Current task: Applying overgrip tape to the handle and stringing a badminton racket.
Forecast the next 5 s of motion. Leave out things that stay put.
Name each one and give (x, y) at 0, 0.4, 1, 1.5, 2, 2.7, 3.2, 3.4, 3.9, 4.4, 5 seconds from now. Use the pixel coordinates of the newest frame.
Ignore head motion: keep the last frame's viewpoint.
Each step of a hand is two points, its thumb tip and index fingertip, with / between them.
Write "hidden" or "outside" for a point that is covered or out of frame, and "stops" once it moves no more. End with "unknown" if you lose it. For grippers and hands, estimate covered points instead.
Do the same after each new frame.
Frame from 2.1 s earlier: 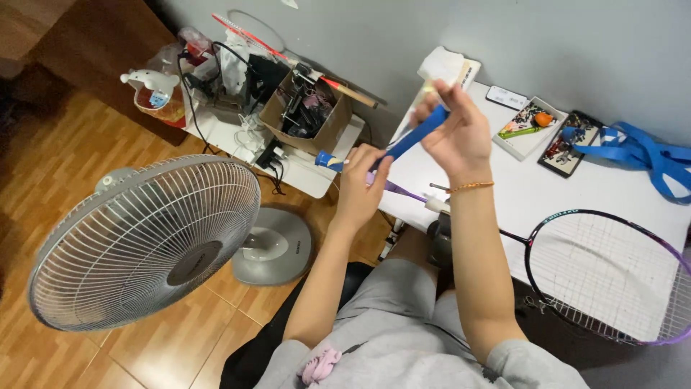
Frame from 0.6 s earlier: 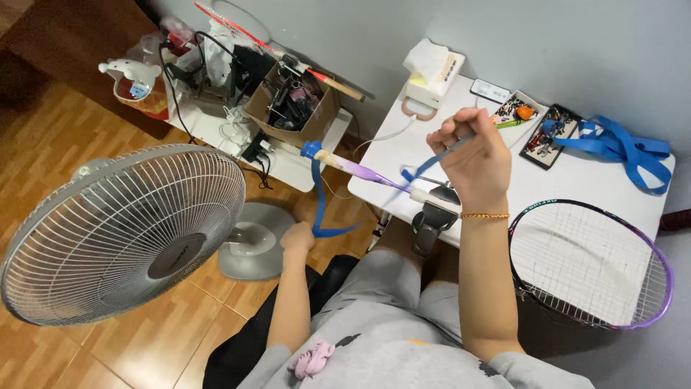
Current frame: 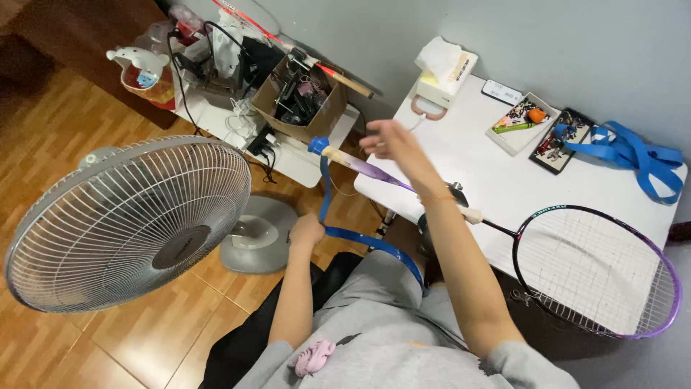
blue overgrip tape: (345, 234) (341, 247) (358, 133) (391, 157) (369, 191) (384, 196) (375, 199) (376, 206) (364, 218) (341, 233) (314, 137)
left hand: (318, 227)/(315, 226) (327, 204)/(322, 189) (339, 152)/(329, 128) (312, 194)/(312, 191) (365, 203)/(368, 194) (381, 216)/(378, 195) (327, 216)/(323, 218) (320, 219)/(315, 223) (310, 225)/(308, 223) (323, 197)/(318, 185) (317, 132)/(325, 120)
right hand: (386, 123)/(369, 128) (342, 119)/(327, 138) (372, 101)/(350, 106) (494, 107)/(481, 99) (391, 165)/(368, 173) (394, 176)/(376, 187) (463, 162)/(439, 169) (491, 167)/(463, 171) (486, 192)/(463, 192) (432, 184)/(419, 195) (355, 212)/(346, 217)

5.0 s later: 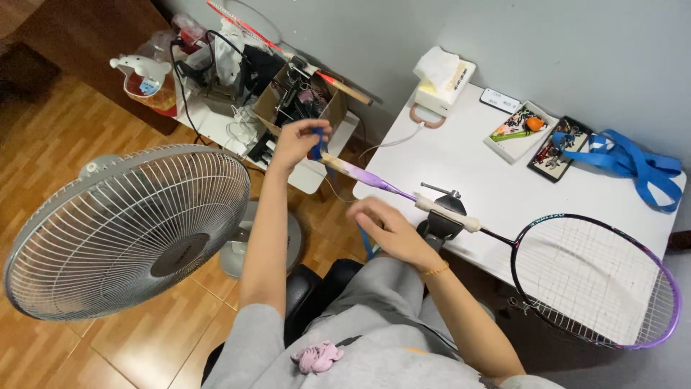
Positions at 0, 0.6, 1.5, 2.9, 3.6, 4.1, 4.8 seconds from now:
blue overgrip tape: (317, 143) (389, 118) (590, 94) (642, 136) (575, 130) (588, 136) (632, 187)
left hand: (321, 138)/(329, 127) (283, 141)/(299, 116) (561, 159)/(580, 102) (544, 143)/(613, 86) (631, 135)/(661, 104) (575, 136)/(615, 107) (647, 235)/outside
right hand: (358, 218)/(349, 223) (474, 116)/(465, 109) (617, 61)/(608, 103) outside (529, 156)/(528, 147) (613, 160)/(607, 153) (651, 199)/(650, 166)

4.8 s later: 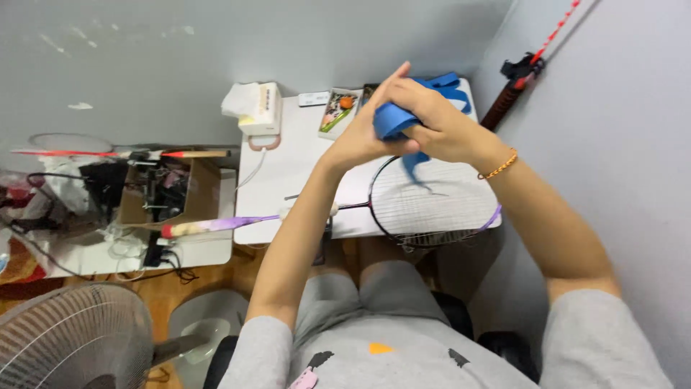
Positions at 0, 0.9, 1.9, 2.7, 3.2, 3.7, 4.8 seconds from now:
blue overgrip tape: (395, 122) (437, 45) (400, 67) stops
left hand: (417, 152)/(408, 67) (418, 71)/(417, 9) (386, 126)/(386, 132) (386, 129)/(390, 135) (386, 122)/(386, 125) (385, 120)/(383, 121) (390, 132)/(390, 126)
right hand: (400, 126)/(378, 105) (446, 59)/(457, 47) (395, 124)/(395, 121) (396, 126)/(398, 129) (388, 120)/(388, 123) (388, 129)/(390, 131) (387, 99)/(387, 104)

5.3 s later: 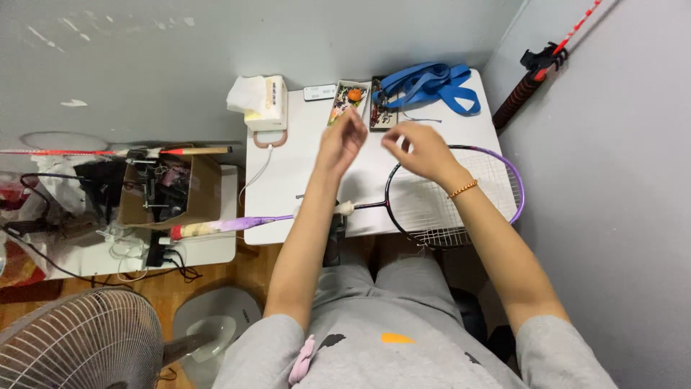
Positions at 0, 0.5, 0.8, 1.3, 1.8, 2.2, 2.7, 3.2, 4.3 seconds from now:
thin white racket string: (376, 130) (409, 127) (418, 133) (380, 138) (390, 119) (368, 116) (420, 106) (369, 156) (425, 262)
left hand: (347, 113)/(355, 110) (384, 132)/(390, 123) (407, 153)/(406, 149) (364, 117)/(371, 122) (362, 100)/(371, 105) (297, 98)/(310, 102) (412, 159)/(418, 150) (352, 125)/(367, 136) (414, 260)/(419, 252)
right hand: (387, 139)/(389, 130) (404, 110)/(408, 119) (432, 89)/(433, 104) (382, 147)/(386, 145) (395, 115)/(395, 129) (411, 115)/(407, 122) (443, 95)/(436, 112) (453, 139)/(461, 112) (437, 257)/(433, 258)

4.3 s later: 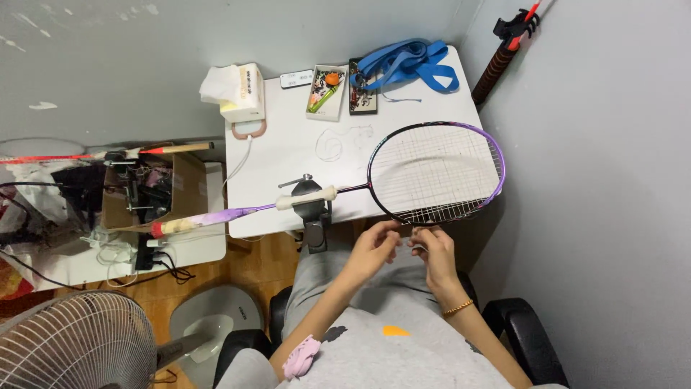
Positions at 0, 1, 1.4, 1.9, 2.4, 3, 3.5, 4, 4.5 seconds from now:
thin white racket string: (408, 238) (399, 267) (399, 256) (404, 254) (400, 269) (471, 253) (390, 147) (398, 134) (391, 114)
left hand: (397, 236)/(402, 228) (396, 246)/(414, 241) (373, 294)/(380, 300) (405, 252)/(409, 243) (392, 294)/(391, 291) (357, 269)/(357, 266) (376, 155)/(382, 157) (396, 128)/(396, 138) (387, 111)/(386, 117)
right hand: (420, 231)/(416, 233) (385, 289)/(393, 288) (417, 245)/(403, 237) (403, 266)/(396, 269) (406, 256)/(396, 234) (534, 274)/(516, 269) (389, 149)/(398, 142) (396, 138)/(403, 141) (395, 122)/(397, 122)

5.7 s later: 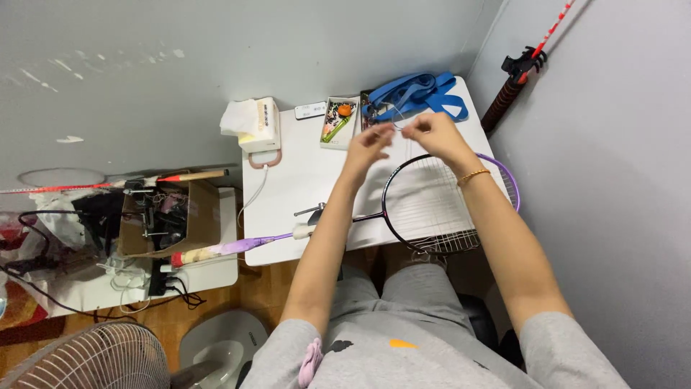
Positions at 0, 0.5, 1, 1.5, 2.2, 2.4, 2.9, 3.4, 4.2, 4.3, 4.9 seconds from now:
thin white racket string: (398, 126) (381, 140) (421, 106) (410, 115) (420, 80) (396, 124) (439, 264) (447, 263) (477, 259) (483, 258) (419, 255)
left hand: (390, 135)/(392, 127) (348, 121)/(352, 118) (407, 153)/(415, 149) (388, 143)/(391, 115) (379, 126)/(382, 109) (372, 126)/(379, 120) (378, 140)/(386, 135) (381, 149)/(390, 144) (457, 304)/(459, 296) (439, 302)/(443, 303) (392, 264)/(371, 250)
right hand: (404, 131)/(406, 135) (411, 129)/(421, 117) (431, 78)/(428, 86) (413, 98)/(414, 111) (443, 78)/(427, 95) (429, 125)/(456, 97) (450, 266)/(439, 266) (465, 261)/(461, 267) (535, 287)/(511, 271) (521, 279)/(501, 275) (459, 282)/(458, 279)

